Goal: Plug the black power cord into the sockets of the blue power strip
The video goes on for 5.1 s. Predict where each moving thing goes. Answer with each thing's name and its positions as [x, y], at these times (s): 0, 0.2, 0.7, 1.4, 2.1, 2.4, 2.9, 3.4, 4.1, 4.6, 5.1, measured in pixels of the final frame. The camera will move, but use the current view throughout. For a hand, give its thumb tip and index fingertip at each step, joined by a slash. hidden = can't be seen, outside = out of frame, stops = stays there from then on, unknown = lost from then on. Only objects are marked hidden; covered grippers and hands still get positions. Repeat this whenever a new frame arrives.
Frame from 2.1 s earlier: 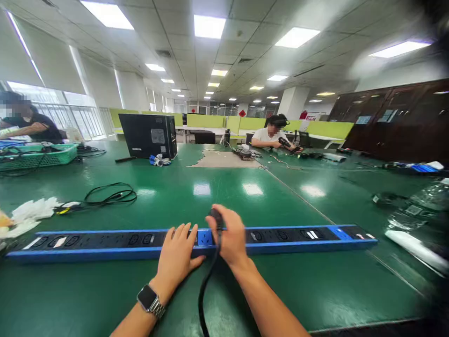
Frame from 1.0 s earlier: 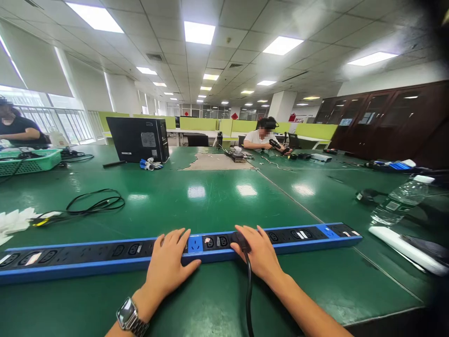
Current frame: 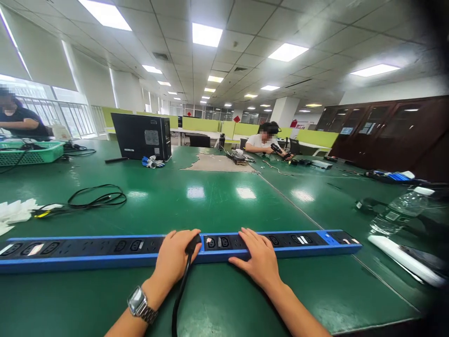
black power cord with plug: [192, 246] [199, 245] [258, 227] [244, 246] [245, 252] [251, 177] [193, 251] [198, 241] [244, 240] [241, 243] [199, 205]
left hand: [199, 243]/[202, 233] [200, 253]/[205, 229] [191, 256]/[190, 229] [225, 250]/[226, 227] [249, 239]/[250, 236] [259, 182]/[261, 175] [202, 240]/[205, 235] [188, 251]/[193, 231] [194, 255]/[192, 233] [234, 250]/[238, 232] [207, 208]/[205, 195]
right hand: [231, 256]/[239, 233] [223, 257]/[228, 235] [247, 223]/[248, 217] [239, 250]/[244, 228] [241, 251]/[247, 232] [234, 253]/[246, 230] [233, 253]/[246, 230] [201, 256]/[208, 233] [237, 236]/[236, 230] [239, 249]/[244, 229] [236, 255]/[245, 232]

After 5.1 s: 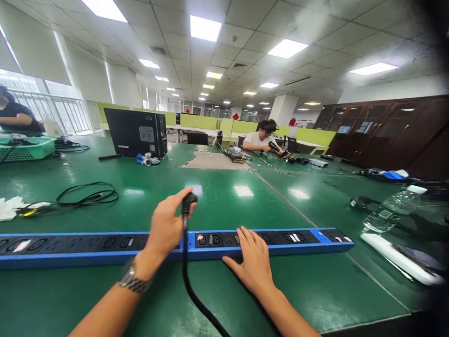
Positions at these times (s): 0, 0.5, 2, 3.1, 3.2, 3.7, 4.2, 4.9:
black power cord with plug: [188, 203] [186, 246] [234, 241] [166, 236] [167, 236] [165, 232] [185, 241] [187, 239]
left hand: [195, 206]/[194, 192] [188, 241]/[196, 230] [204, 245]/[207, 228] [174, 235]/[173, 226] [174, 236]/[173, 226] [175, 232]/[169, 221] [191, 237]/[191, 229] [186, 248]/[185, 223]

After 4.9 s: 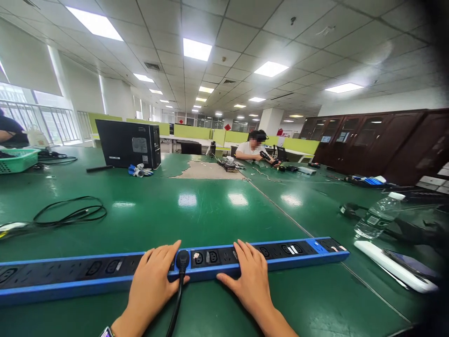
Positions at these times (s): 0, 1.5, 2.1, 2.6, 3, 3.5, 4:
black power cord with plug: [182, 260] [182, 260] [257, 252] [230, 259] [231, 258] [236, 260] [158, 246]
left hand: [181, 271]/[180, 242] [168, 264]/[177, 245] [181, 272]/[176, 244] [181, 271]/[178, 246] [208, 269]/[214, 251] [230, 256]/[243, 244] [167, 244]/[166, 231]
right hand: [221, 273]/[234, 245] [179, 264]/[181, 252] [252, 245]/[251, 239] [225, 255]/[223, 248] [222, 264]/[231, 244] [233, 268]/[230, 245] [219, 273]/[230, 244]

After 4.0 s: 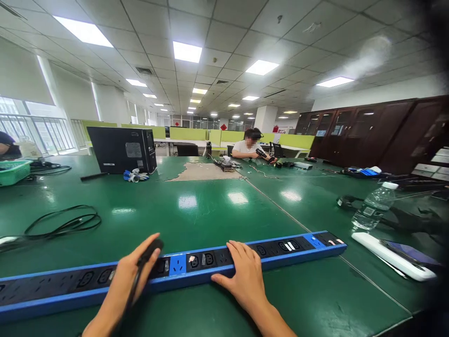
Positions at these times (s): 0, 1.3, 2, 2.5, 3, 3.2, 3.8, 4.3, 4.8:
black power cord with plug: [150, 252] [249, 252] [223, 258] [226, 261] [222, 254] [160, 244] [176, 264] [234, 253] [227, 254]
left hand: [158, 249]/[158, 236] [174, 278]/[174, 246] [174, 277]/[175, 248] [186, 274]/[186, 252] [223, 246]/[226, 239] [175, 243]/[173, 228] [169, 273]/[166, 243] [175, 280]/[166, 253] [174, 280]/[167, 252]
right hand: [214, 276]/[226, 245] [238, 243]/[237, 239] [219, 256]/[217, 246] [218, 268]/[227, 243] [223, 271]/[227, 246] [216, 273]/[225, 245] [186, 275]/[194, 245] [224, 252]/[224, 245] [219, 253]/[219, 244]

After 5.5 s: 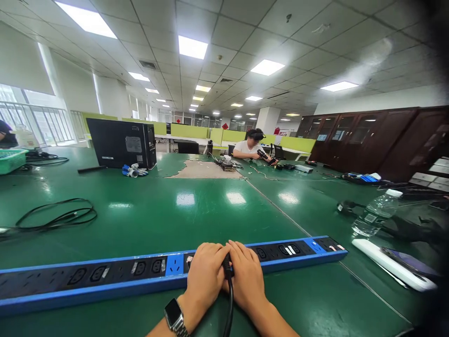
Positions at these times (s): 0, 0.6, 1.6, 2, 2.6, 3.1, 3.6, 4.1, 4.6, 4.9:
black power cord with plug: [228, 265] [102, 267] [179, 247] [227, 254] [225, 259] [181, 241] [170, 252] [171, 264] [172, 260] [239, 246]
left hand: [224, 258]/[234, 249] [112, 267]/[119, 245] [119, 283]/[110, 241] [120, 285]/[113, 245] [192, 273]/[199, 251] [178, 245]/[182, 230] [168, 257]/[175, 241] [165, 266]/[177, 252] [161, 272]/[176, 235] [174, 275]/[178, 237]
right hand: [229, 265]/[224, 245] [210, 269]/[219, 241] [169, 245]/[172, 232] [220, 251]/[219, 244] [217, 268]/[228, 242] [220, 272]/[232, 245] [220, 271]/[231, 246] [221, 270]/[230, 247] [169, 263]/[170, 252] [233, 243]/[233, 234]

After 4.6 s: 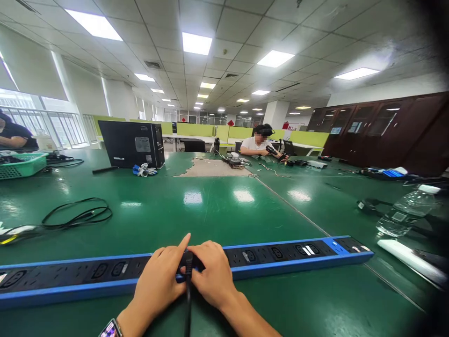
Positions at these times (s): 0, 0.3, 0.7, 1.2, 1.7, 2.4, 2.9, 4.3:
black power cord with plug: [188, 261] [256, 248] [242, 261] [245, 269] [197, 270] [132, 273] [142, 246] hidden
left hand: [178, 272]/[192, 236] [190, 276]/[194, 237] [191, 277]/[193, 240] [238, 262]/[248, 249] unknown
right hand: [186, 264]/[186, 253] [251, 245]/[249, 235] [236, 258]/[234, 248] [237, 267]/[241, 245] [227, 275]/[242, 243] [185, 289]/[193, 254] [139, 246]/[138, 232] [181, 288]/[195, 246]

